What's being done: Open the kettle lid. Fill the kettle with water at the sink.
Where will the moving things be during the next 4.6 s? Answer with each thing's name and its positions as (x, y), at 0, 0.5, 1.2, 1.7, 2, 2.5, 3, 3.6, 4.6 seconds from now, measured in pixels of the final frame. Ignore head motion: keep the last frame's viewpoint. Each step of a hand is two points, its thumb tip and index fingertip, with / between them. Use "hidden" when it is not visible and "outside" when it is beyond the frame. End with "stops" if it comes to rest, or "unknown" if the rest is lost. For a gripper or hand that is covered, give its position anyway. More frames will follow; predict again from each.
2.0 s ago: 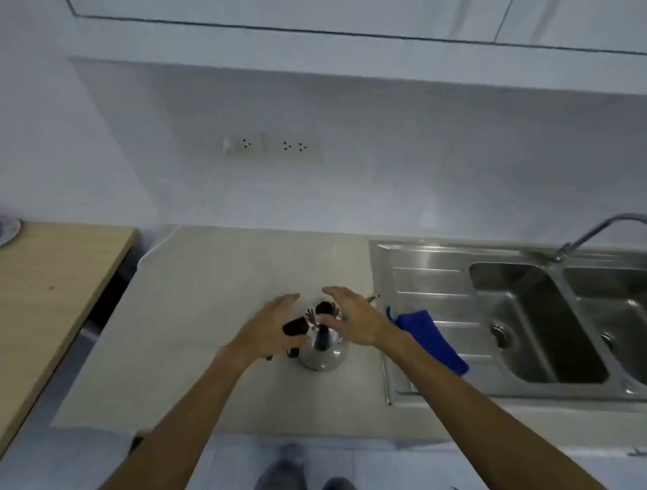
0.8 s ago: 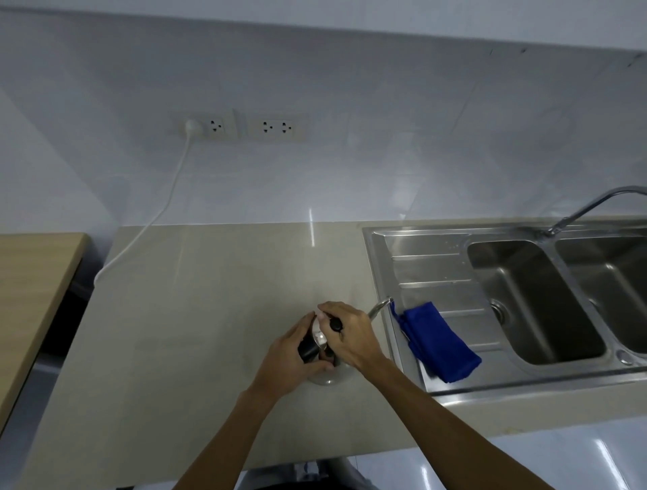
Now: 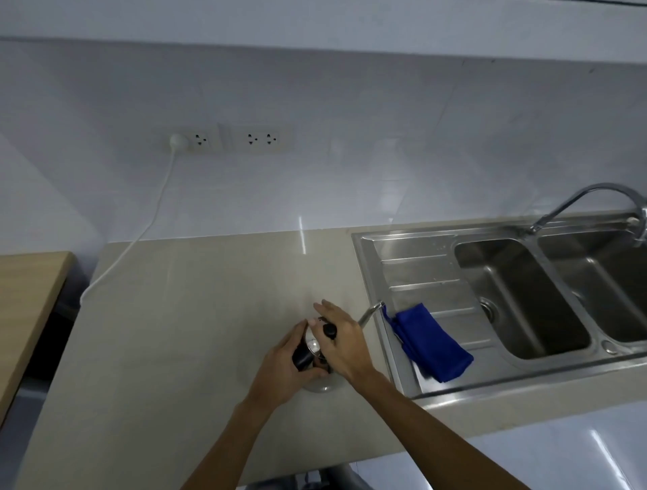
steel gooseneck kettle: (319, 366) (318, 366) (325, 361) (329, 356) (329, 355) (329, 356) (330, 355) (330, 355) (599, 363)
steel kettle lid with black knob: (325, 333) (323, 333) (341, 339) (377, 390) (366, 402) (367, 399) (366, 406) stops
left hand: (330, 372)/(315, 319) (327, 372)/(314, 321) (329, 372)/(313, 322) (329, 376)/(309, 322) (330, 375)/(309, 321) (330, 373)/(307, 322) (311, 372)/(310, 337) (307, 368)/(307, 332) (567, 363)/(577, 333)
right hand: (311, 319)/(316, 302) (309, 320)/(312, 313) (329, 325)/(333, 306) (369, 377)/(378, 351) (357, 392)/(364, 362) (357, 393)/(368, 364) (321, 375)/(348, 310) (317, 379)/(338, 321) (601, 379)/(610, 315)

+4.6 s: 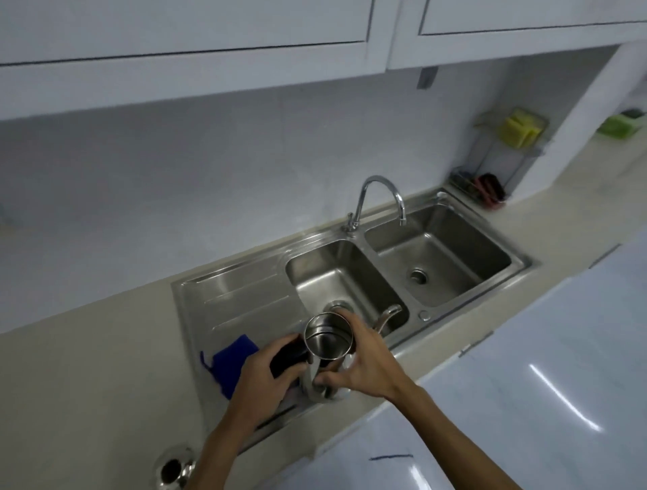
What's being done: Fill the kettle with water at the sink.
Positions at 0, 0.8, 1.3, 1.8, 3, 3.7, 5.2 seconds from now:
steel gooseneck kettle: (329, 358) (422, 288) (415, 262) (404, 248) (402, 248) (399, 251) (398, 254)
left hand: (303, 368)/(301, 336) (411, 294)/(398, 277) (401, 271)/(395, 259) (391, 256)/(386, 245) (394, 252)/(386, 240) (358, 229)/(354, 209) (361, 220)/(349, 208)
right hand: (314, 378)/(331, 307) (419, 299)/(419, 256) (415, 272)/(413, 238) (405, 258)/(400, 227) (424, 229)/(422, 231) (425, 227)/(422, 229) (425, 233)/(422, 234)

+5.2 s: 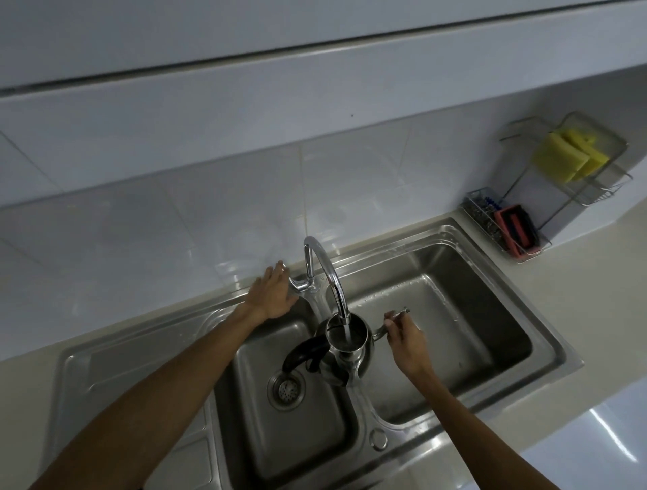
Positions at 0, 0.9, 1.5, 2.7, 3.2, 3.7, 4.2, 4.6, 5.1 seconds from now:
steel gooseneck kettle: (344, 350) (349, 347) (344, 352) (335, 353) (337, 353) (334, 357) (331, 349) (329, 346) (336, 343)
left hand: (299, 291)/(289, 267) (337, 355)/(331, 311) (332, 358)/(327, 317) (318, 357)/(314, 318) (320, 354)/(318, 316) (320, 358)/(321, 320) (315, 347)/(310, 313) (314, 344)/(307, 312) (322, 346)/(314, 312)
right hand: (389, 321)/(385, 321) (376, 324)/(387, 318) (370, 324)/(382, 321) (379, 325)/(376, 333) (385, 324)/(380, 328) (380, 326)/(376, 329) (376, 320)/(373, 323) (374, 316)/(370, 319) (379, 317)/(376, 318)

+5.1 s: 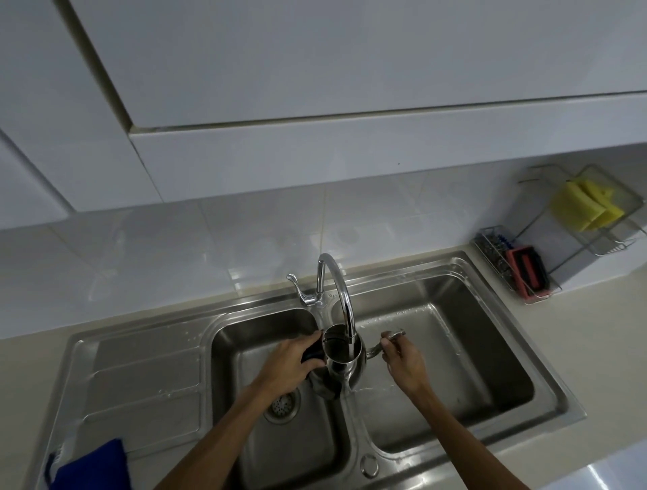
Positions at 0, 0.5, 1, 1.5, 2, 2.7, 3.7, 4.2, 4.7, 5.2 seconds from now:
chrome faucet lever: (295, 283) (295, 283) (295, 283) (295, 283) (295, 283) (297, 285) (297, 285) (303, 288) (310, 295) (305, 293)
left hand: (325, 362)/(321, 327) (328, 363)/(327, 327) (329, 364)/(325, 328) (329, 365)/(328, 330) (327, 366)/(327, 332) (310, 305)/(298, 287) (305, 296)/(293, 269) (309, 298)/(301, 276) (310, 311)/(311, 287) (314, 328)/(302, 311)

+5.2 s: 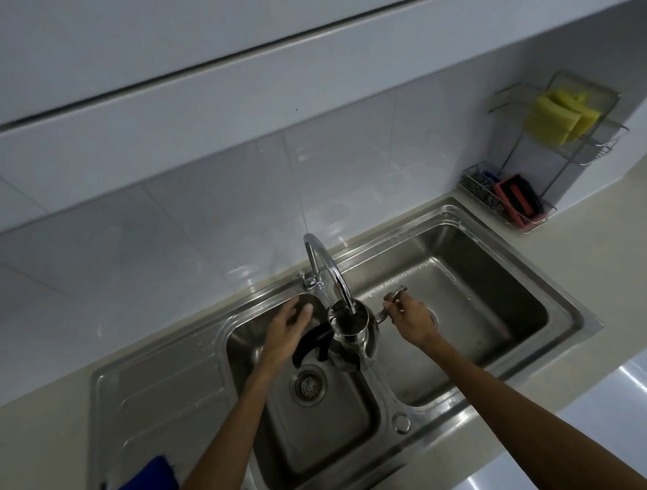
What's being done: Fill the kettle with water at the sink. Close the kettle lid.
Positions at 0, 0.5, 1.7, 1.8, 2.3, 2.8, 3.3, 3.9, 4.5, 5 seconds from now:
steel gooseneck kettle: (350, 335) (349, 336) outside outside outside outside outside outside outside outside
left hand: (313, 308)/(301, 295) (329, 347)/(322, 318) outside outside outside outside outside outside outside outside
right hand: (387, 301)/(388, 305) (385, 303)/(379, 296) outside outside outside outside outside outside outside outside

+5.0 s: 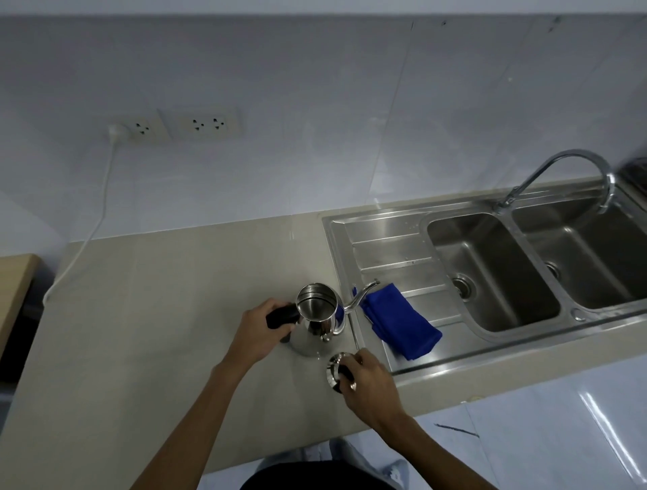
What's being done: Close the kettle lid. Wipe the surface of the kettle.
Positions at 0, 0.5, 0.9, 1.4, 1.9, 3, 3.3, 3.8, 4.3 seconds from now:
steel gooseneck kettle: (316, 321) (312, 328) (309, 328) (311, 327) (312, 327) (323, 324) (325, 324) (340, 325) (330, 319)
steel kettle lid with black knob: (342, 373) (317, 296) (313, 299) (315, 300) (315, 301) (312, 305) (312, 305) (312, 305) hidden
blue cloth: (400, 321) (400, 321) (400, 321) (400, 321) (400, 321) (396, 312) (395, 313) (365, 335) (344, 327)
left hand: (291, 329)/(292, 310) (289, 328)/(291, 312) (288, 330)/(290, 312) (289, 328)/(291, 311) (289, 329)/(292, 311) (299, 336)/(296, 320) (307, 339)/(301, 325) (344, 308)/(337, 282) (335, 292)/(344, 290)
right hand: (338, 375)/(339, 362) (315, 297)/(316, 276) (310, 300)/(309, 284) (313, 299)/(312, 286) (313, 300)/(312, 293) (382, 336)/(387, 307) (389, 334)/(388, 309) (361, 331)/(371, 310) (355, 313)/(353, 301)

